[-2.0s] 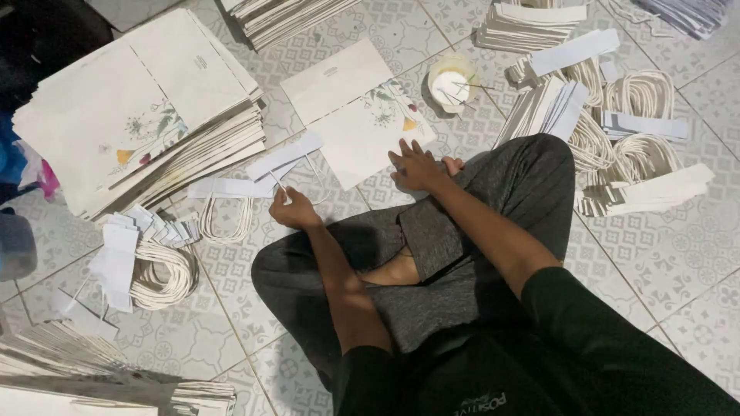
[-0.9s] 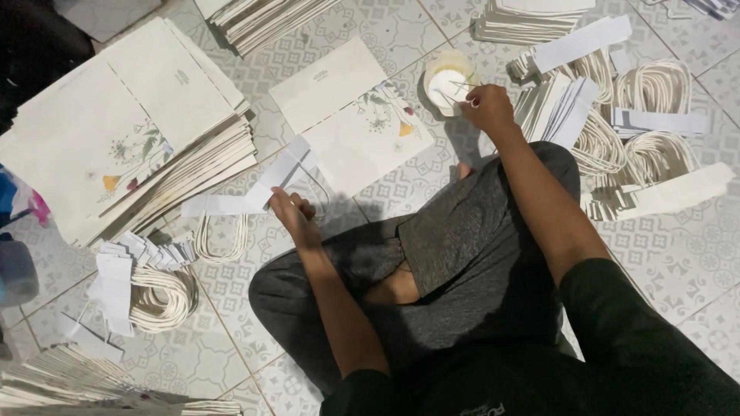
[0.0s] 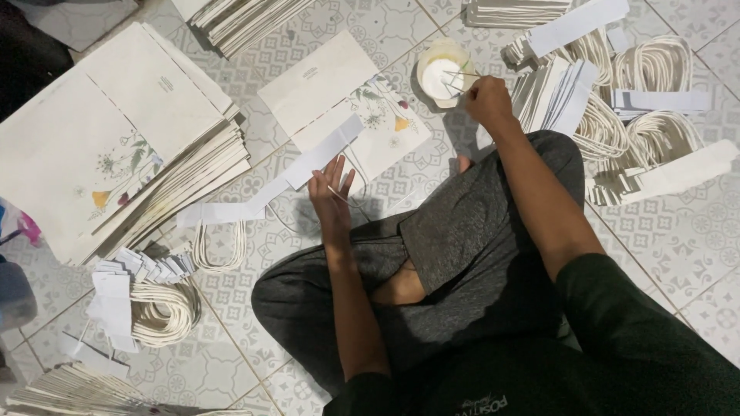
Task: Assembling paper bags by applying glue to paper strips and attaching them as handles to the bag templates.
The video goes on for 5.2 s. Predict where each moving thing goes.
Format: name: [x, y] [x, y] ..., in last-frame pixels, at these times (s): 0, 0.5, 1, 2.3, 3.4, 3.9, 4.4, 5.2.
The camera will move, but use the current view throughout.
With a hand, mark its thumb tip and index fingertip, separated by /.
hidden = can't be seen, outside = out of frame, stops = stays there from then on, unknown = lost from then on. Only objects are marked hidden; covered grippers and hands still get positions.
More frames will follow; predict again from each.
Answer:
paper strip with cord handle: [324, 151] [319, 153] [322, 152] [338, 144] [336, 147] [335, 149] [341, 149] [342, 149]
thin glue stick: [462, 74] [467, 75] [467, 72] [414, 119] [352, 151] [350, 153] [337, 161] [339, 162]
left hand: [313, 171]/[328, 164] [312, 171]/[322, 162] [313, 172]/[321, 164] [337, 166]/[340, 161] stops
right hand: [474, 99]/[475, 102] [479, 97]/[477, 98] [478, 89]/[480, 94] [446, 112]/[439, 116] [387, 152]/[381, 156] [388, 154]/[381, 157] [374, 162]/[368, 162] [373, 166]/[368, 167]

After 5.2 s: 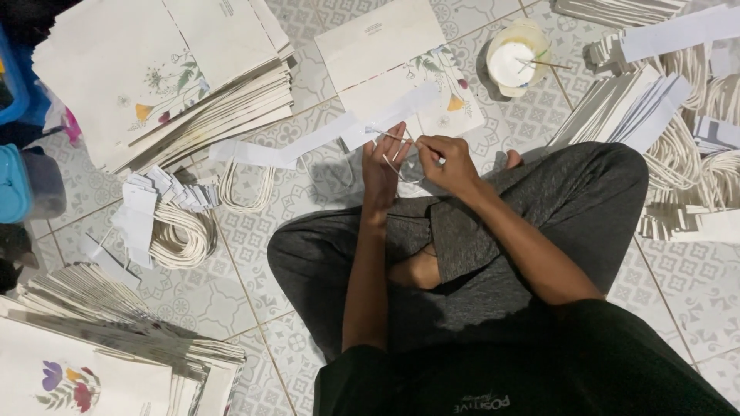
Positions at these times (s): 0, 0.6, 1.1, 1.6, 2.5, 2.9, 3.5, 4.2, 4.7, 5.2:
paper strip with cord handle: [391, 118] [380, 117] [380, 116] [391, 120] [380, 119] [388, 116] [488, 65] [449, 125] [419, 155] [425, 133]
thin glue stick: [393, 136] [422, 120] [437, 110] [391, 141] [518, 68] [521, 82] stops
left hand: [381, 138]/[380, 143] [369, 139]/[377, 131] [370, 141]/[371, 153] [379, 142]/[380, 143] [369, 140]/[371, 149] [374, 139]/[376, 150] [408, 171]/[392, 143] [393, 134]/[388, 139] [391, 123]/[391, 116] [395, 120]/[394, 119]
right hand: [422, 143]/[416, 143] [450, 131]/[441, 130] [462, 124]/[454, 123] [419, 149]/[411, 148] [534, 88]/[529, 85] [506, 95]/[517, 83] [474, 119]/[467, 118] [455, 175]/[450, 177] [434, 191]/[433, 193] [423, 160]/[429, 173]

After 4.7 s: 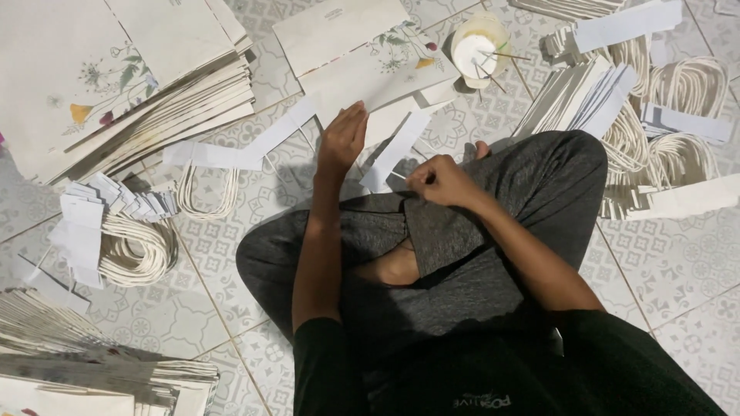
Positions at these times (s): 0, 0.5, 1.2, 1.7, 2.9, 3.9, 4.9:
paper strip with cord handle: [397, 150] [400, 128] [409, 122] [407, 121] [404, 123] [406, 123] [403, 167]
left hand: [367, 117]/[367, 111] [370, 115]/[370, 113] [371, 123]/[373, 123] [375, 119]/[376, 120] [375, 121]/[374, 127] [376, 124]/[376, 129] [368, 145]/[373, 138]
right hand: [413, 186]/[412, 189] [399, 155]/[406, 168] [430, 143]/[431, 141] [427, 139]/[429, 139] [427, 140]/[428, 139] [427, 139]/[429, 138] [392, 151]/[387, 131]

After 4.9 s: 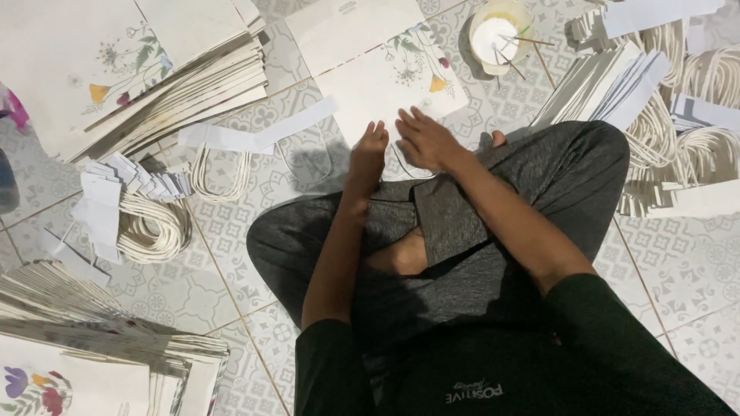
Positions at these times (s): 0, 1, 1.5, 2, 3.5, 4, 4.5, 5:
paper strip with cord handle: [297, 121] [297, 121] [297, 121] [298, 114] [404, 76] stops
left hand: [378, 138]/[383, 130] [379, 147]/[373, 133] [309, 140]/[296, 155] [275, 117]/[271, 116] [379, 103]/[386, 104] stops
right hand: [400, 144]/[395, 124] [393, 139]/[402, 115] [378, 146]/[377, 137] [404, 131]/[398, 114] [518, 72]/[517, 76] [521, 89]/[516, 92] [512, 77]/[515, 77] [512, 72]/[514, 73]

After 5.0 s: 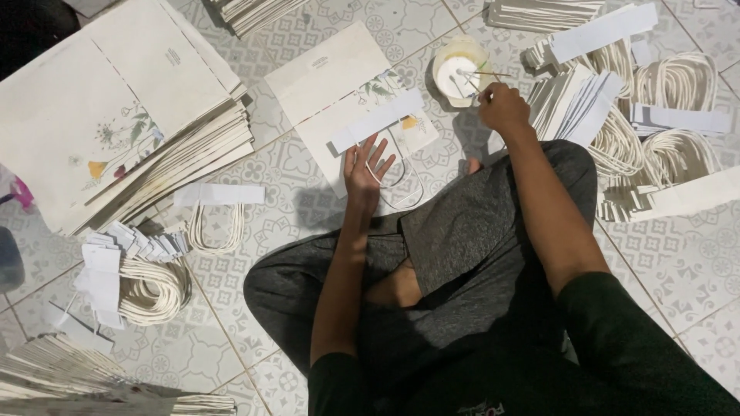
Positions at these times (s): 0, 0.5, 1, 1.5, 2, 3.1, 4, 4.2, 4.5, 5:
thin glue stick: [473, 86] [412, 109] [364, 140] [394, 122] [374, 133] [382, 128] [392, 117] [392, 116] [399, 112] [369, 144]
right hand: [483, 100]/[485, 100] [437, 111]/[432, 116] [390, 143]/[388, 144] [414, 129]/[411, 132] [395, 140]/[391, 142] [402, 139]/[403, 143] [413, 128]/[412, 134] [414, 128]/[414, 134] [417, 126]/[417, 131] [389, 150]/[388, 155]

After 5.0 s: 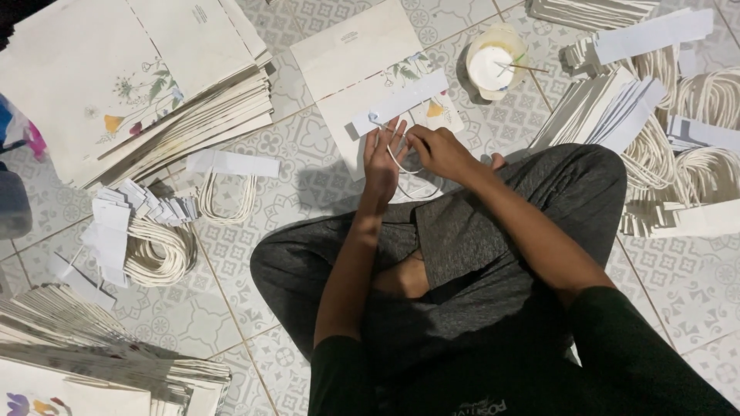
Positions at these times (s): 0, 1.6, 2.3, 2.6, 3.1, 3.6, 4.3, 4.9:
paper strip with cord handle: [400, 102] [391, 104] [390, 99] [392, 98] [416, 71] [419, 72] [425, 71] [432, 75]
thin glue stick: [391, 129] [447, 95] [492, 92] stops
left hand: [381, 131]/[385, 130] [372, 132]/[375, 133] [369, 130]/[373, 132] [366, 128]/[379, 126] [359, 167]/[328, 156] [345, 167]/[328, 167] [356, 164]/[324, 161] [364, 162]/[333, 160]
right hand: [411, 137]/[409, 142] [466, 105]/[459, 114] [479, 107]/[484, 96] [425, 130]/[418, 132] [445, 111]/[433, 109] [448, 115]/[436, 113] [452, 113]/[441, 113] [458, 116]/[447, 113]

